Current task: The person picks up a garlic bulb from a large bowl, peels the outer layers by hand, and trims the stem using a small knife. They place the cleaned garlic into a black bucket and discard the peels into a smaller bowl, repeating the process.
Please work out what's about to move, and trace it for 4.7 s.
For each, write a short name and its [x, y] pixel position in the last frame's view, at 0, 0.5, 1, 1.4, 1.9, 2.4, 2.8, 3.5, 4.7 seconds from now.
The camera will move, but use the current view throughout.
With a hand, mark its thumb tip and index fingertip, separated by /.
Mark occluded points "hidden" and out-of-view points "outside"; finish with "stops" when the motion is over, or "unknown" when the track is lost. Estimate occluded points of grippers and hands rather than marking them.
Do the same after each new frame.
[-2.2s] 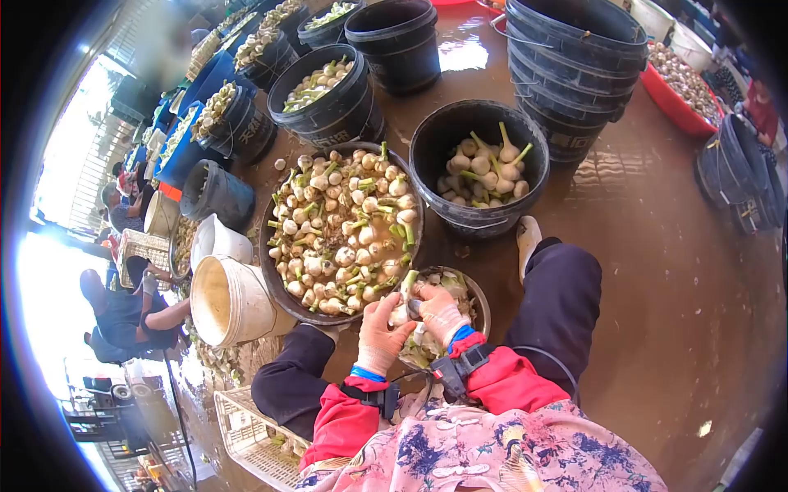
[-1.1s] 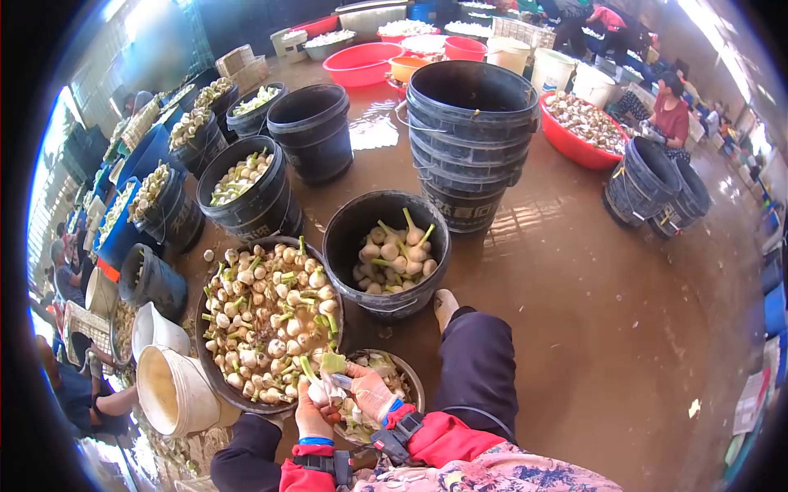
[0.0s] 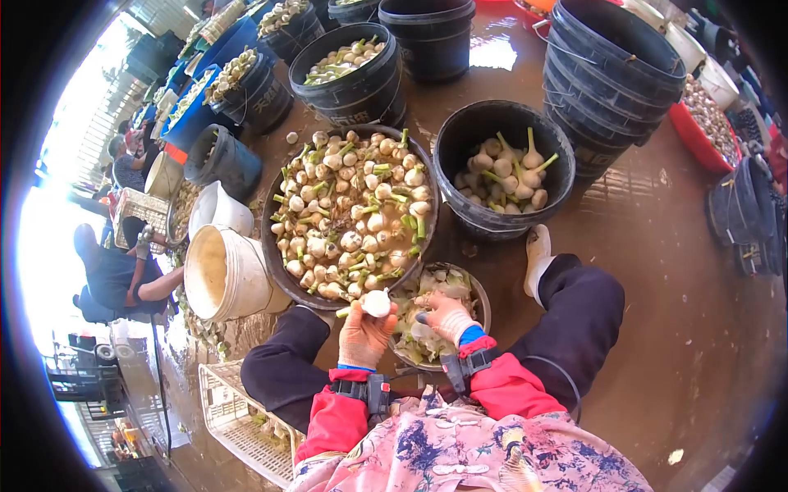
small knife: [422, 317] [427, 292] [430, 289] [428, 289] [415, 309] [422, 311] [428, 312] [414, 328] [431, 303]
garlic bulb with green stem: [374, 304] [312, 100] hidden hidden hidden hidden hidden hidden hidden
garlic bulb with green stem: hidden hidden hidden hidden [408, 315] [421, 308] [404, 312] [378, 322] [390, 306]
left hand: [354, 304]/[370, 298] [295, 124]/[318, 118] [408, 235]/[397, 223] [398, 250]/[388, 238] [409, 314]/[409, 308] [423, 316]/[417, 292] [398, 314]/[399, 291] [366, 304]/[374, 304] [373, 290]/[390, 291]
right hand: [422, 309]/[423, 297] [431, 297]/[424, 280] [429, 285]/[428, 277] [427, 293]/[422, 280] [411, 302]/[411, 289] [429, 303]/[429, 287] [425, 310]/[418, 290] [414, 333]/[401, 316] [423, 303]/[422, 296]

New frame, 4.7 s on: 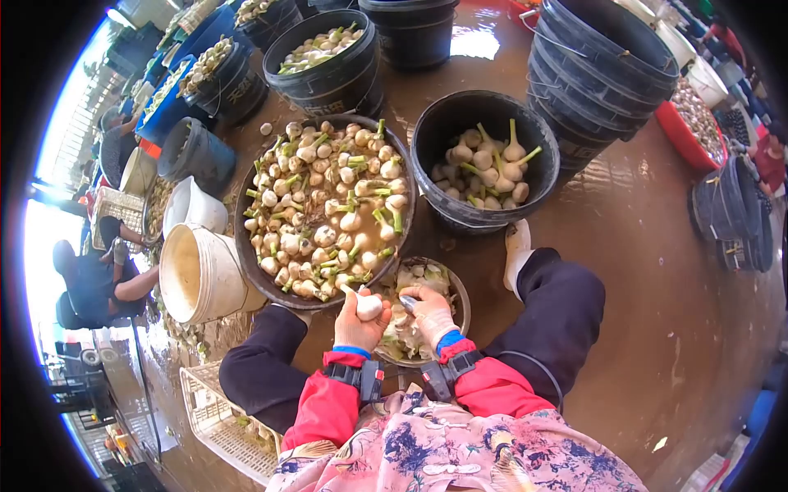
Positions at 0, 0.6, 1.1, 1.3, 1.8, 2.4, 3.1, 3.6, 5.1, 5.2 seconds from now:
small knife: [409, 303] [423, 282] [422, 279] [418, 279] [406, 311] [401, 310] [400, 321] [392, 322] [415, 302] [404, 316]
garlic bulb with green stem: [395, 203] [396, 203] [392, 224] [391, 270] [391, 318] [376, 310] [370, 299] [369, 307] [387, 335] [392, 335]
left hand: [349, 290]/[366, 291] [386, 204]/[388, 213] [382, 211]/[399, 217] [384, 272]/[391, 251] [403, 337]/[393, 296] [367, 320]/[374, 300] [381, 318]/[362, 292] [374, 320]/[358, 306] [347, 341]/[377, 320] [364, 340]/[382, 320]
right hand: [400, 302]/[400, 295] [420, 283]/[416, 275] [421, 278]/[419, 268] [419, 281]/[416, 267] [407, 310]/[402, 295] [394, 310]/[389, 294] [398, 310]/[390, 288] [388, 321]/[384, 302] [409, 307]/[400, 295] [400, 314]/[394, 297]

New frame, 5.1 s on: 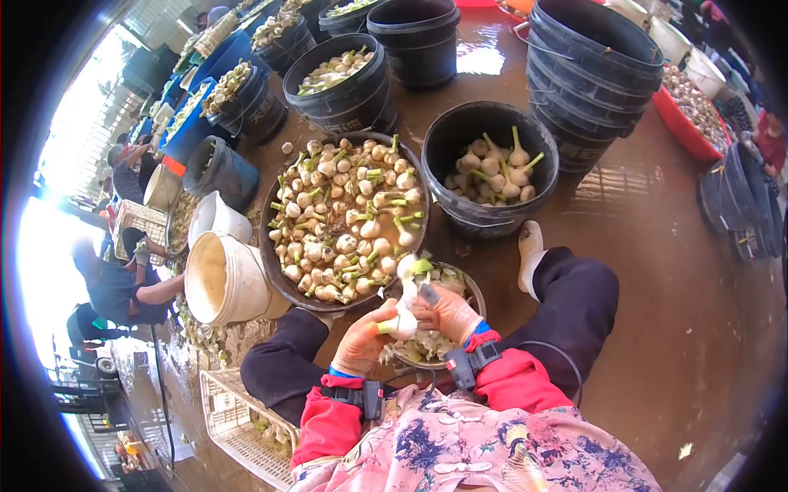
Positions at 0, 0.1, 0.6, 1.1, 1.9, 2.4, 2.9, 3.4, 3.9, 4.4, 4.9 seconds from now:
small knife: [428, 294] [418, 307] [464, 268] [408, 303] [423, 293] [420, 281] [418, 301] [407, 302] [400, 314] [452, 275] [400, 314]
garlic bulb with green stem: [403, 325] [407, 325] [378, 302] [394, 304] hidden hidden hidden hidden hidden hidden hidden
garlic bulb with green stem: hidden hidden hidden hidden hidden [392, 256] [407, 307] [381, 299] [385, 297] [343, 307] [374, 313]
left hand: [363, 323]/[393, 307] [380, 324]/[398, 309] [350, 302]/[361, 300] [372, 293]/[372, 302] [387, 241]/[383, 245] [380, 250]/[393, 244] [416, 321]/[409, 288] [364, 293]/[376, 282] [355, 287]/[364, 278] [321, 296]/[341, 292] [365, 297]/[368, 298]
right hand: [423, 297]/[415, 288] [415, 304]/[409, 289] [461, 256]/[454, 253] [411, 306]/[404, 297] [417, 288]/[417, 283] [418, 280]/[417, 268] [414, 296]/[413, 281] [403, 300]/[397, 284] [391, 320]/[386, 310] [441, 270]/[437, 261] [400, 316]/[392, 301]

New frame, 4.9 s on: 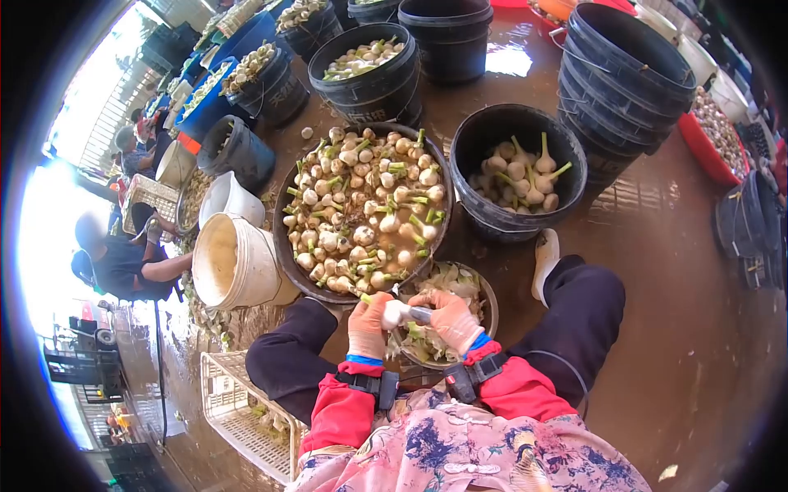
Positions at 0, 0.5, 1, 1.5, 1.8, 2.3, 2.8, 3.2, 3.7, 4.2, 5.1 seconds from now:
small knife: [419, 315] [430, 313] [429, 306] [430, 288] [424, 297] [428, 298] [432, 299] [439, 296] [434, 300] [435, 306] [475, 272]
garlic bulb with green stem: [392, 312] [326, 297] hidden hidden hidden hidden hidden hidden hidden hidden hidden
garlic bulb with green stem: hidden hidden hidden [402, 282] [411, 296] [423, 309] [415, 304] [418, 299] [405, 294] [407, 323] [370, 296]
left hand: [383, 295]/[387, 296] [309, 289]/[327, 283] [375, 258]/[372, 248] [401, 270]/[401, 261] [417, 296]/[416, 277] [432, 319]/[423, 280] [428, 320]/[405, 288] [400, 294]/[421, 293] [389, 290]/[391, 285] [408, 327]/[410, 304] [352, 296]/[367, 289]
right hand: [418, 317]/[411, 301] [429, 315]/[422, 305] [425, 303]/[423, 296] [432, 288]/[428, 271] [425, 295]/[425, 277] [434, 304]/[435, 293] [432, 298]/[428, 293] [434, 293]/[429, 280] [427, 300]/[424, 285] [433, 306]/[431, 297] [474, 267]/[473, 253]

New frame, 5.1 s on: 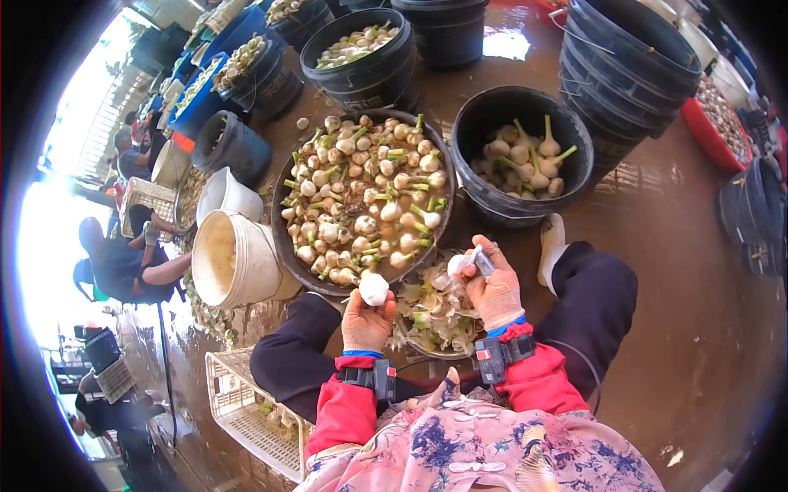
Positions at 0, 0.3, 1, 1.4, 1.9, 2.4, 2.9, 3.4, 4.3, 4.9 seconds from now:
small knife: [483, 262] [434, 301] [437, 291] [440, 267] [439, 279] [438, 293] [424, 315] [452, 287] [442, 286] [440, 282]
garlic bulb with green stem: [373, 289] [251, 256] hidden hidden hidden hidden hidden hidden hidden hidden
garlic bulb with green stem: hidden hidden hidden [411, 265] [430, 300] [403, 299] [399, 292] [393, 319] hidden hidden
left hand: [355, 290]/[370, 283] [241, 268]/[252, 256] [422, 244]/[421, 232] [398, 252]/[404, 248] [439, 315]/[425, 279] [381, 290]/[401, 281] [362, 261]/[375, 258] [379, 296]/[398, 299] [313, 221]/[324, 222] [415, 263]/[414, 253]
right hand: [481, 257]/[479, 242] [437, 302]/[428, 288] [435, 287]/[431, 280] [444, 272]/[437, 247] [439, 296]/[438, 270] [427, 293]/[416, 281] [421, 316]/[411, 303] [455, 290]/[449, 278] [443, 291]/[439, 301] [439, 276]/[438, 273]

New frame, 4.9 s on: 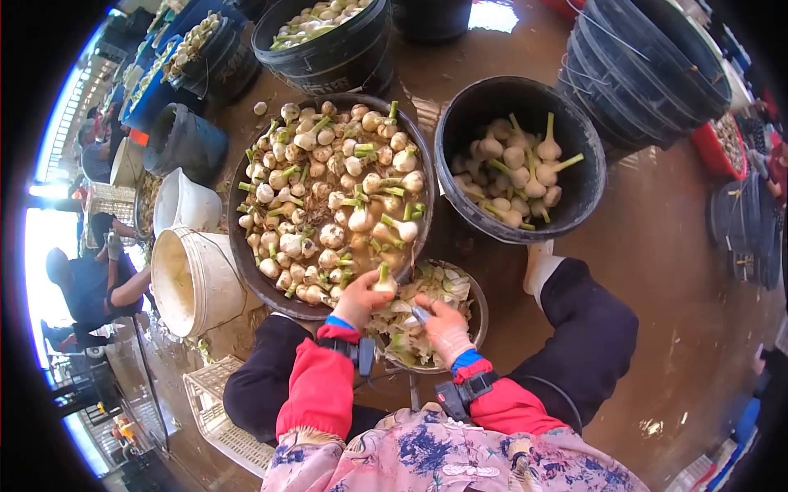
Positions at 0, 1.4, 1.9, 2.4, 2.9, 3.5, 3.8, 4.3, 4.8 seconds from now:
small knife: [421, 315] [423, 341] [424, 339] [426, 355] [421, 331] [431, 311] [430, 306] [424, 333] [425, 335]
garlic bulb with green stem: [384, 285] [393, 339] [376, 345] [341, 362] [461, 185] [549, 149] stops
garlic bulb with green stem: hidden hidden hidden hidden hidden hidden [397, 289] [410, 337] [410, 336]
left hand: [391, 294]/[390, 277] [365, 323]/[399, 321] [357, 332]/[369, 329] [322, 347]/[347, 340] [352, 250]/[401, 230] [404, 248]/[392, 243] [409, 297]/[388, 259] [424, 347]/[408, 320] [400, 341]/[405, 324]
right hand: [419, 310]/[418, 303] [421, 341]/[413, 323] [419, 340]/[418, 314] [424, 360]/[411, 338] [426, 334]/[415, 316] [425, 305]/[425, 294] [426, 303]/[428, 285] [428, 335]/[419, 314] [424, 336]/[414, 317]

